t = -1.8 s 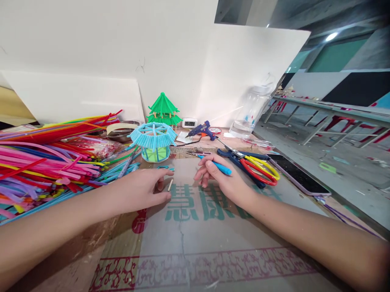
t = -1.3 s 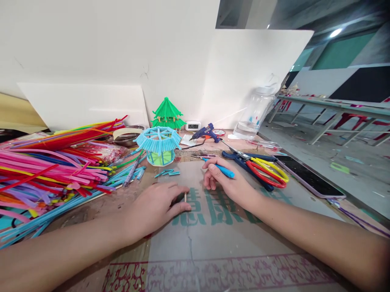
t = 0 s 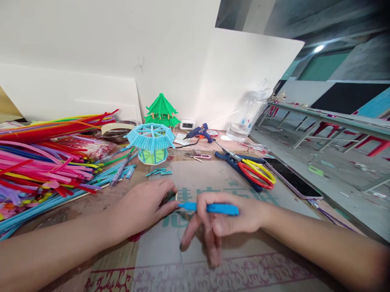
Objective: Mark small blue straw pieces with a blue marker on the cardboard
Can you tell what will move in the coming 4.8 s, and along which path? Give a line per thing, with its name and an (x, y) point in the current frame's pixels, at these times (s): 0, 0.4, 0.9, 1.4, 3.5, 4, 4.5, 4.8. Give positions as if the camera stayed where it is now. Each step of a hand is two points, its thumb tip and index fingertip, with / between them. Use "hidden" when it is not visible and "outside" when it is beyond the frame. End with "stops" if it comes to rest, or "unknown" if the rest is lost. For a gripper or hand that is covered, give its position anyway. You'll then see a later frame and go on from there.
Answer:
blue marker: (210, 208) (217, 166) (216, 166) (226, 162) (236, 158) (233, 158) (232, 159) (229, 159)
left hand: (178, 201)/(172, 197) (181, 213)/(182, 207) outside/(257, 265) (180, 215)/(188, 214) (206, 156)/(204, 148) (218, 154)/(216, 146) (113, 153)/(113, 153) (129, 151)/(128, 144)
right hand: (213, 210)/(207, 214) (203, 165)/(206, 170) (203, 161)/(206, 168) (212, 155)/(213, 163) (225, 147)/(222, 156) (219, 149)/(217, 157) (217, 150)/(217, 158) (214, 151)/(214, 159)

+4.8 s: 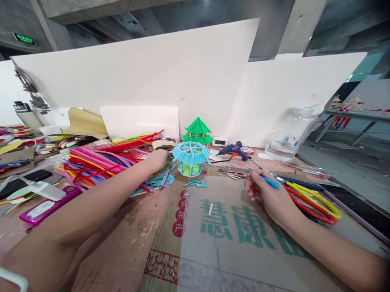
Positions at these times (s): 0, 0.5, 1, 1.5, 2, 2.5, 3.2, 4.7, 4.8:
blue marker: (267, 180) (263, 180) (262, 181) (255, 188) (248, 199) (248, 203) (246, 205) stops
short pale wooden stick: (211, 208) (211, 208) (211, 208) (221, 209) stops
left hand: (171, 164)/(169, 158) (170, 163)/(167, 159) (188, 206)/(192, 190) (223, 219)/(218, 207) stops
right hand: (250, 171)/(250, 178) (246, 172)/(248, 181) (246, 173)/(247, 183) (246, 179)/(238, 189) (231, 196)/(235, 199) (229, 200)/(236, 204) (227, 203)/(236, 206) (226, 208)/(236, 210) (227, 206)/(236, 208)

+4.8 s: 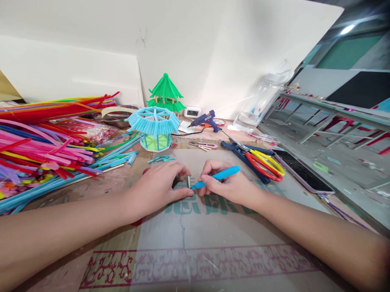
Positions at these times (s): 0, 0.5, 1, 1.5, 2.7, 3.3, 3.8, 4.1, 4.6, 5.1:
left hand: (192, 191)/(185, 180) (192, 191)/(186, 180) (190, 187)/(193, 180) (190, 183)/(188, 184) (189, 182)/(191, 185) stops

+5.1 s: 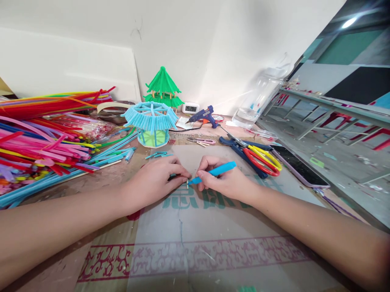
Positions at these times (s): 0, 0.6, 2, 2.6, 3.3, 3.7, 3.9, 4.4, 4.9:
left hand: (185, 177)/(189, 180) (182, 176)/(190, 179) (178, 179)/(191, 172) (185, 186)/(186, 177) stops

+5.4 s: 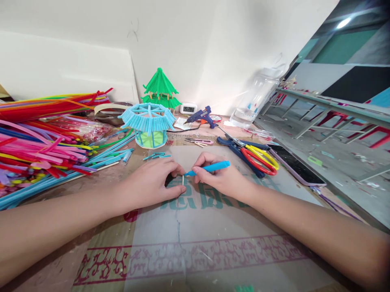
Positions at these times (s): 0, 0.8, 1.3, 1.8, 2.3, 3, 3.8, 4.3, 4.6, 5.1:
left hand: (185, 187)/(181, 178) (185, 187)/(181, 178) (185, 188)/(180, 179) (186, 188)/(181, 178) (185, 188)/(180, 178) (181, 178)/(184, 180) (181, 177)/(186, 179) (178, 187)/(184, 180) (174, 182)/(186, 181) (174, 182)/(188, 181)

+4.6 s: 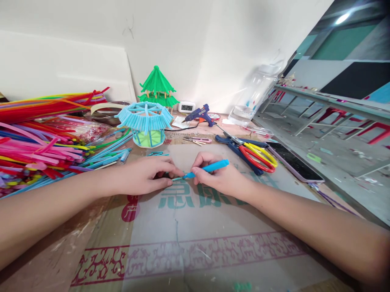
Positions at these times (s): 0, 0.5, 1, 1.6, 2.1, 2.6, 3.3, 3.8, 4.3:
left hand: (172, 181)/(185, 180) (172, 181)/(186, 179) (180, 188)/(180, 178) (181, 188)/(179, 178) stops

